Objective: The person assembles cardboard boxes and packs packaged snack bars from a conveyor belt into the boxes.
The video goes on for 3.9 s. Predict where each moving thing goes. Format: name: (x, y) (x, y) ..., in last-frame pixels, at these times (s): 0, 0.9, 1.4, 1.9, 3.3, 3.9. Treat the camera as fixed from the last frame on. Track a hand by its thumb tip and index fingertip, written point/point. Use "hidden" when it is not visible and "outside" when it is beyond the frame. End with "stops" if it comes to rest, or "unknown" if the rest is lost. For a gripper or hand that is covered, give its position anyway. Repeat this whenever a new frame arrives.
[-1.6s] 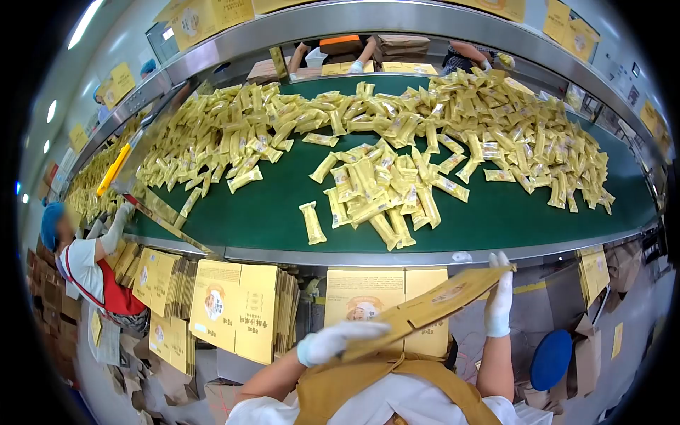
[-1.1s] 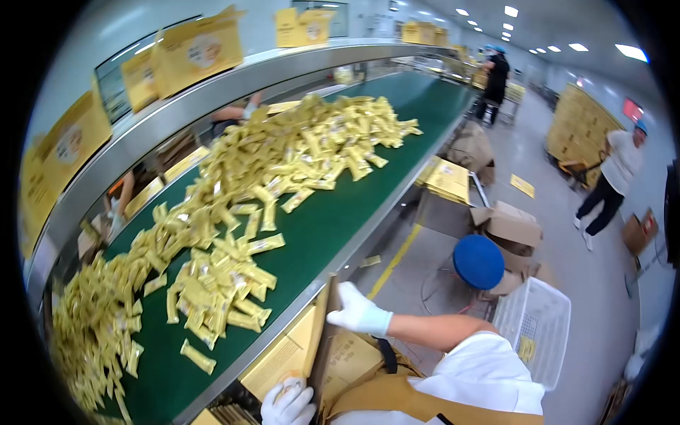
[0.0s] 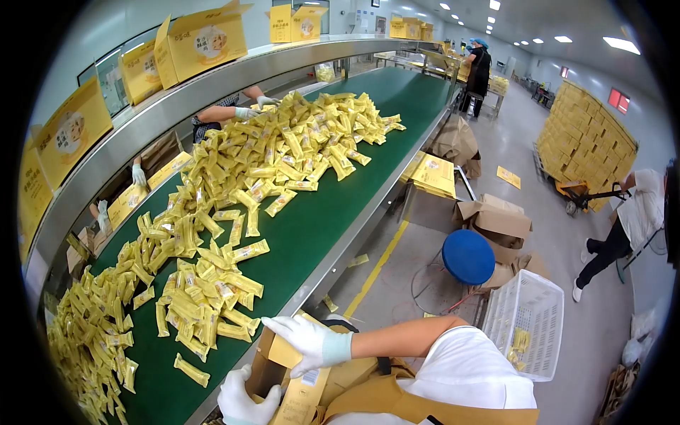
yellow cardboard box: (289, 377) (284, 380) (272, 359) (287, 377) (294, 372) (294, 372)
left hand: (273, 387)/(248, 366) (317, 399)/(272, 355) (246, 389)/(225, 364) (279, 394)/(284, 384) (214, 319)/(192, 302) (219, 344)/(204, 332)
right hand: (298, 374)/(268, 319) (285, 362)/(284, 354) (304, 321)/(301, 306) (294, 365)/(274, 324) (227, 300)/(204, 277) (270, 289)/(243, 273)

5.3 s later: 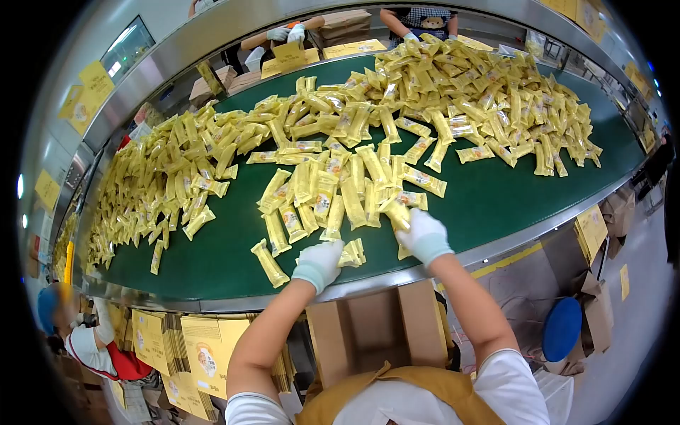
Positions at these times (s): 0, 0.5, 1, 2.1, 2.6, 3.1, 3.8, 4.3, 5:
bunch of yellow snack bars: (346, 255) (323, 265) (276, 262) (305, 264) (343, 348) (378, 320) (380, 318) (382, 316) (373, 313)
bunch of yellow snack bars: (399, 218) (406, 241) (399, 204) (399, 262) (367, 368) (371, 367) (371, 363) (371, 359) (379, 350)
left hand: (337, 264)/(338, 250) (335, 287)/(321, 246) (275, 254)/(276, 245) (322, 284)/(281, 246) (361, 372)/(321, 304) (380, 329)/(386, 296) (385, 327)/(385, 294) (385, 338)/(388, 300) (334, 212)/(311, 179)
right hand: (401, 236)/(414, 222) (410, 259)/(416, 220) (392, 221)/(403, 189) (404, 301)/(406, 227) (384, 365)/(361, 339) (379, 363)/(365, 345) (374, 356)/(370, 346) (380, 364)/(370, 348) (330, 214)/(336, 174)

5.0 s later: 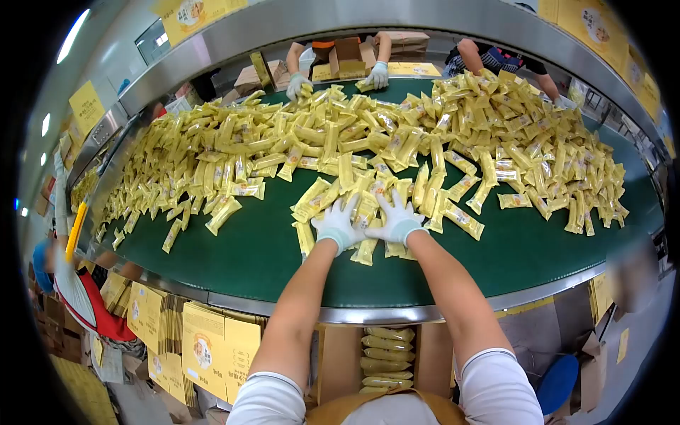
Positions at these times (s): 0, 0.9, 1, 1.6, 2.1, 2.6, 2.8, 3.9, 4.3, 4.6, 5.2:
bunch of yellow snack bars: hidden (324, 259) (340, 257) (387, 266) (408, 277) (364, 291) (363, 290) (344, 277) (301, 284) (387, 367) (396, 355)
bunch of yellow snack bars: hidden (449, 270) (459, 268) (442, 236) (418, 218) (430, 263) (431, 259) (440, 261) (425, 330) (376, 391) (371, 388)
left hand: (371, 235)/(354, 197) (326, 277)/(322, 248) (339, 276)/(335, 244) (392, 280)/(379, 262) (397, 292)/(398, 273) (366, 314)/(367, 269) (364, 312)/(365, 265) (354, 301)/(331, 250) (298, 296)/(309, 258) (382, 411)/(403, 330) (398, 367)/(405, 332)
right hand: (368, 236)/(380, 197) (458, 285)/(460, 262) (468, 284)/(473, 262) (438, 258)/(451, 249) (416, 227)/(417, 218) (430, 287)/(448, 250) (432, 282)/(452, 253) (441, 292)/(456, 242) (437, 365)/(432, 309) (386, 394)/(360, 370) (378, 403)/(368, 378)

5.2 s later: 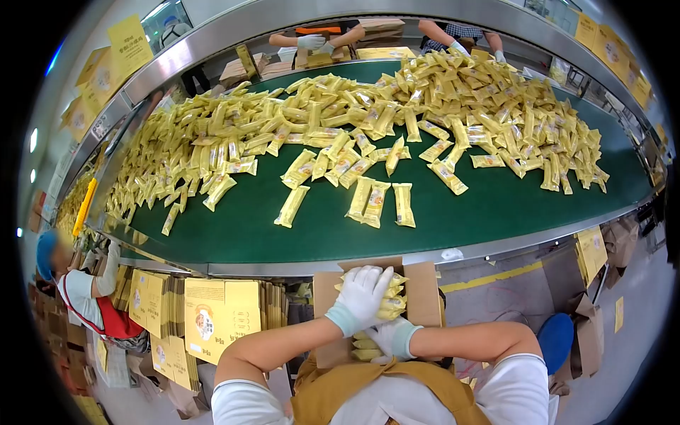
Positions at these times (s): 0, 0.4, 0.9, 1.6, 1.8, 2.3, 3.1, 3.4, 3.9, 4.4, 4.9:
yellow cardboard box: (377, 311) (377, 311) (377, 311) (377, 311) (377, 311) (377, 311) (377, 311) (377, 311) (377, 311) (378, 316) (399, 308)
bunch of yellow snack bars: (368, 344) (369, 342) (379, 332) (379, 332) (379, 332) (379, 332) (379, 332) (379, 332) hidden hidden hidden
small bunch of yellow snack bars: hidden hidden (290, 208) (318, 227) (329, 221) (359, 225) (323, 237) (310, 236) (390, 313) (388, 320) hidden
small bunch of yellow snack bars: hidden hidden hidden hidden (432, 228) (391, 207) (421, 226) (403, 270) (372, 352) (395, 351) hidden
left hand: (388, 307)/(389, 267) (380, 318)/(389, 278) (335, 196)/(313, 180) (362, 232)/(358, 211) (331, 233)/(325, 210) (353, 243)/(344, 227) (319, 251)/(311, 220) (317, 260)/(297, 219) (380, 330)/(389, 298) (396, 360)/(392, 316) (328, 312)/(328, 289)
right hand: (374, 351)/(363, 327) (379, 353)/(372, 330) (425, 178)/(438, 166) (401, 237)/(399, 206) (428, 241)/(437, 218) (398, 215)/(396, 199) (433, 240)/(430, 212) (413, 299)/(410, 258) (379, 354)/(370, 347) (395, 283)/(404, 261) (452, 268)/(452, 265)

